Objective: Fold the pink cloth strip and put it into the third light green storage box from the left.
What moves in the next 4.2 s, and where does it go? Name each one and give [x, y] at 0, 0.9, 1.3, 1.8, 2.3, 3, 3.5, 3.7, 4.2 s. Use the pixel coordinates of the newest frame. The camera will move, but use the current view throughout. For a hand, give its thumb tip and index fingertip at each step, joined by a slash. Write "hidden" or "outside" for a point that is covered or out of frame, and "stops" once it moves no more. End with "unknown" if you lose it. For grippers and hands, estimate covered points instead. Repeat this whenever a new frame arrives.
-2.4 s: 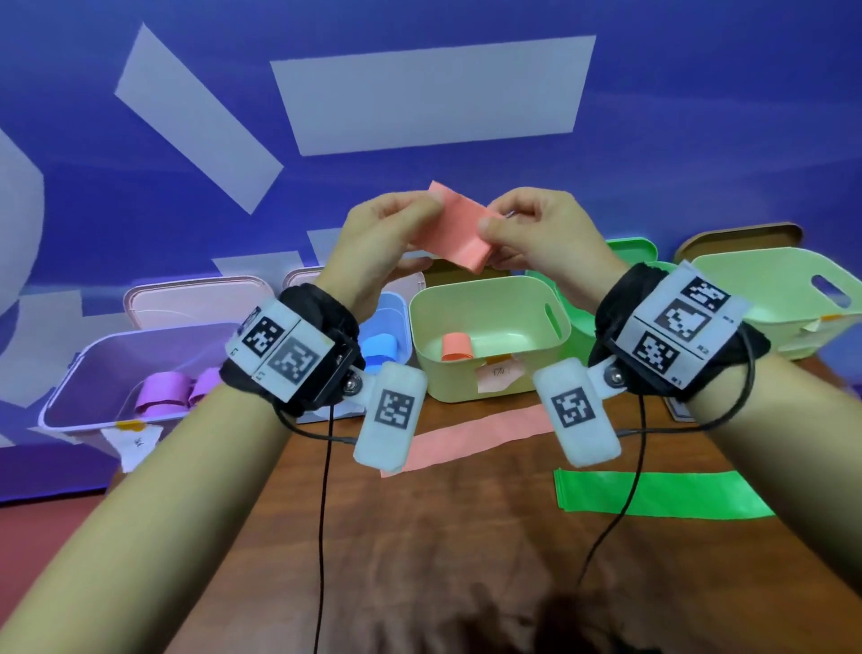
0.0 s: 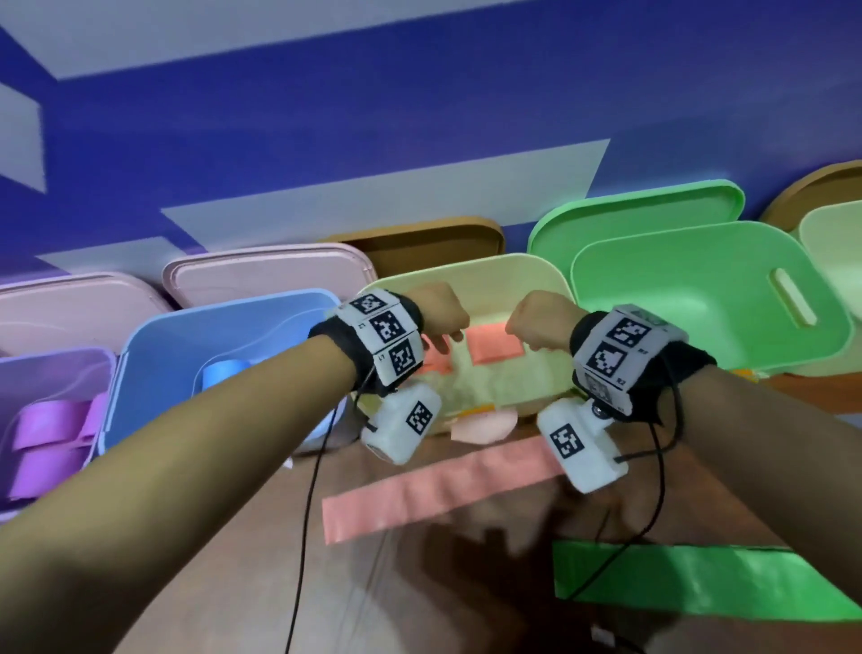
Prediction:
pink cloth strip: [451, 484] [451, 484] [448, 491] [411, 548] [329, 591] [376, 630] [364, 594] [346, 569] [374, 604]
left hand: [460, 322]/[460, 332] [338, 500]/[299, 500] [320, 507]/[307, 517] [357, 531]/[369, 517] [233, 535]/[215, 557] [377, 633]/[379, 594] [323, 581]/[302, 546] [337, 584]/[354, 562] [351, 567]/[365, 608]
right hand: [516, 323]/[519, 334] [560, 468]/[589, 443] [563, 459]/[562, 462] [409, 549]/[393, 488] [391, 566]/[385, 578] [393, 543]/[375, 582] [372, 526]/[354, 524] [357, 524]/[343, 506] [358, 513]/[361, 518]

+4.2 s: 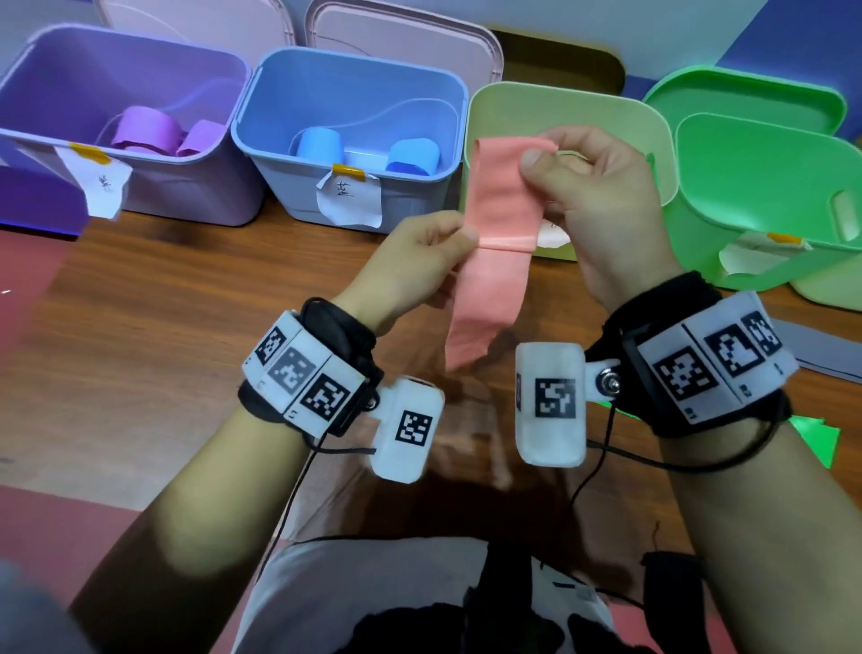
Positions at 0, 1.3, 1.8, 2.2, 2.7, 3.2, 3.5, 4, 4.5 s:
pink cloth strip: [498, 245] [504, 93] [495, 95] [498, 95] [528, 104] [611, 151] [667, 127] [762, 49] [718, 4]
left hand: [477, 230]/[487, 252] [473, 90]/[508, 80] [451, 24]/[480, 19] outside outside [615, 105]/[696, 54] [611, 158]/[699, 140] [711, 37]/[708, 42] [672, 38]/[665, 36]
right hand: [520, 159]/[534, 147] [532, 103]/outside [529, 80]/[509, 80] [499, 52]/[481, 93] [539, 99]/[509, 122] [608, 73]/[548, 89] [670, 30]/[614, 48] outside outside

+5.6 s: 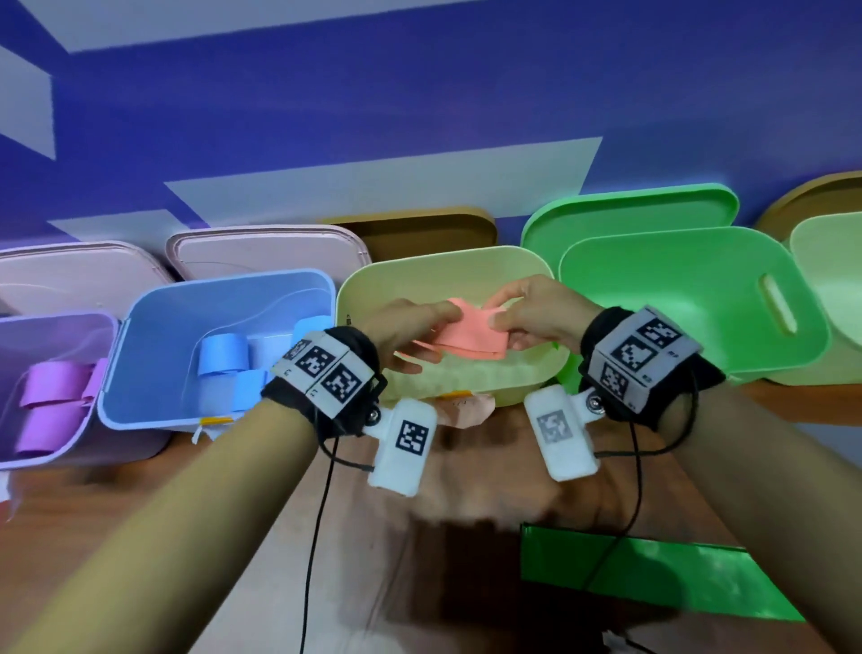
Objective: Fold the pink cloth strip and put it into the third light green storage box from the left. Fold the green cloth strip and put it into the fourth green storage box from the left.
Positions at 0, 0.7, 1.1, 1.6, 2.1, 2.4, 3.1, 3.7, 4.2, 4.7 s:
pink cloth strip: [471, 332] [485, 367] [486, 368] [484, 365] hidden hidden hidden hidden hidden hidden
green cloth strip: [660, 572] [660, 572] [660, 572] [660, 572] [660, 572] [660, 572] [699, 580] [599, 557] [668, 593] [786, 638]
left hand: [460, 313]/[454, 329] [462, 366]/[452, 372] unknown
right hand: [489, 324]/[481, 310] [503, 344]/[497, 343] [501, 354]/[500, 356] [514, 338]/[512, 342] [568, 433]/[553, 434] [596, 552]/[584, 529] [601, 557]/[580, 524] [611, 546]/[598, 516] [658, 567]/[639, 551] [751, 564]/[731, 538]

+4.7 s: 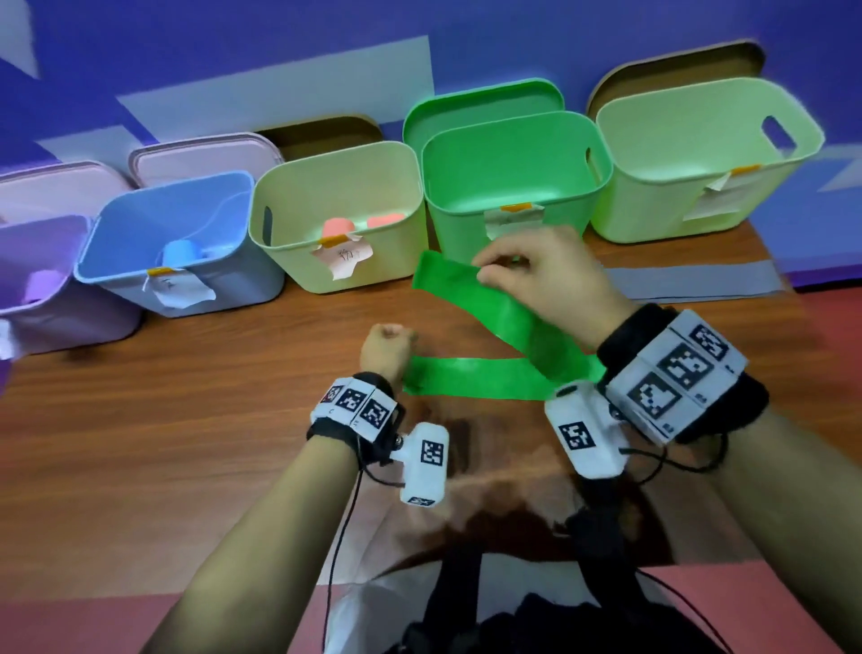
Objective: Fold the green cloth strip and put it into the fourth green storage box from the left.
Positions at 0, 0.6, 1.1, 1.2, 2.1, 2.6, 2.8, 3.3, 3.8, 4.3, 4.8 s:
green cloth strip: [509, 318] [462, 221] [436, 160] [449, 207] [456, 172] [430, 179] [439, 168] [394, 210] [378, 131] [420, 133] [429, 147]
left hand: [412, 329]/[410, 330] [374, 69]/[386, 93] [343, 6]/[368, 11] [369, 56]/[398, 40] [380, 53]/[381, 73] [400, 84]/[429, 66] [381, 103]/[426, 63] [335, 105]/[357, 69] outside [380, 72]/[393, 87] [401, 124]/[408, 109]
right hand: [476, 264]/[470, 255] [427, 168]/[452, 193] [432, 115]/[413, 138] [433, 100]/[412, 131] [457, 1]/[421, 46] outside outside [364, 158]/[352, 144] [366, 67]/[357, 54] [401, 72]/[404, 95] [408, 16]/[407, 3]

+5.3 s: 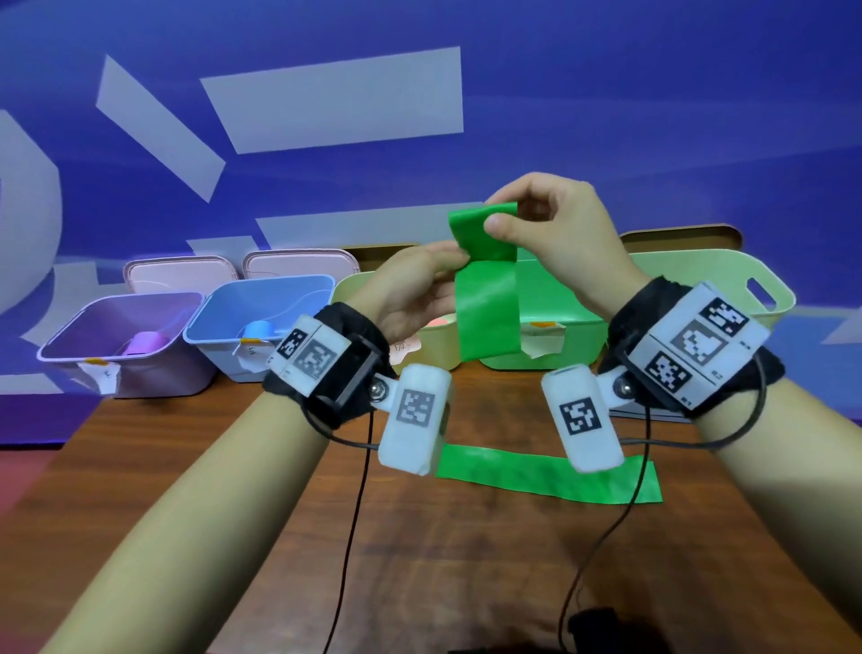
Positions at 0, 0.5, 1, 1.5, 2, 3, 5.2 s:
green cloth strip: [486, 281] [460, 271] [458, 255] [475, 255] [491, 269] [516, 254] [507, 318]
left hand: [465, 258]/[489, 251] [435, 236]/[438, 217] [427, 226]/[440, 218] [450, 255]/[466, 219] [434, 247]/[466, 232] [500, 249]/[502, 247] [500, 301]/[499, 309]
right hand: [482, 226]/[486, 211] [478, 246]/[472, 226] [461, 242]/[451, 261] [492, 236]/[469, 254] [493, 259]/[477, 243] [518, 234]/[505, 211] [534, 291]/[531, 301]

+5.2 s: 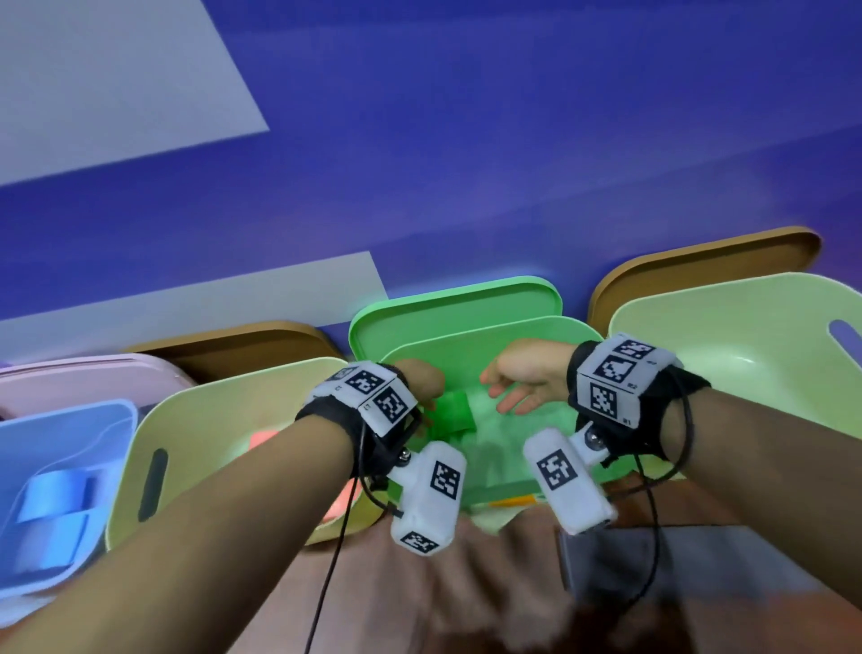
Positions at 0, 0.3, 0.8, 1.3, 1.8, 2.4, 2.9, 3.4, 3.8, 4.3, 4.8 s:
left hand: [436, 390]/[437, 392] [449, 399]/[464, 404] outside/[388, 651] outside outside outside outside outside unknown
right hand: [487, 375]/[485, 379] [506, 399]/[485, 414] outside outside outside outside outside outside unknown

